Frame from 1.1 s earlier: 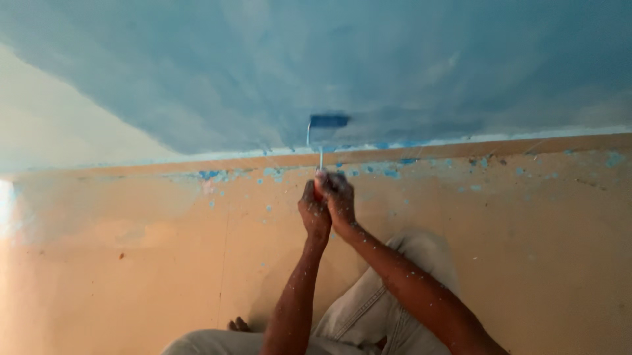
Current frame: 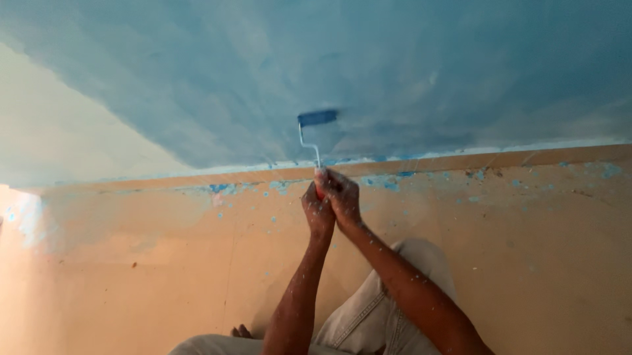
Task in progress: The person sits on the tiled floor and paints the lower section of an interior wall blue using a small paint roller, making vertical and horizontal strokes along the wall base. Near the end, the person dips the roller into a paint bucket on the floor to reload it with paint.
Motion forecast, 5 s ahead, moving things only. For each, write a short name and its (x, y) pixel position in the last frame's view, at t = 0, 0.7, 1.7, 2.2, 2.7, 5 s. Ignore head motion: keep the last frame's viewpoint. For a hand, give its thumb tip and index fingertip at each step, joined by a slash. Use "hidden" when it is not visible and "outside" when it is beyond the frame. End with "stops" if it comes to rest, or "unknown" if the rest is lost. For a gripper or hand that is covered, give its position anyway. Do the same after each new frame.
small paint roller with red handle: (311, 146) (314, 129) (288, 91) (295, 111) (322, 144) outside
left hand: (329, 186)/(330, 187) (331, 164)/(331, 163) (319, 130)/(325, 129) (322, 140)/(328, 140) (340, 171)/(346, 177) unknown
right hand: (320, 180)/(319, 177) (318, 153)/(316, 159) (300, 120)/(311, 138) (305, 135)/(315, 151) (324, 165)/(327, 179) outside

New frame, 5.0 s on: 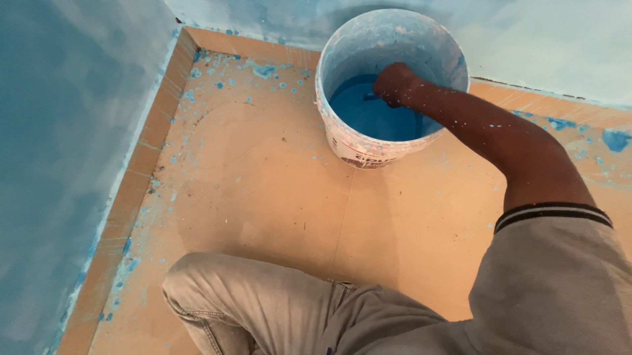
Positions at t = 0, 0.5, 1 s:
small paint roller with red handle: (373, 96) (392, 72) (453, 50)
right hand: (396, 99)/(395, 96) (427, 80)/(419, 70) (484, 82)/(483, 70)

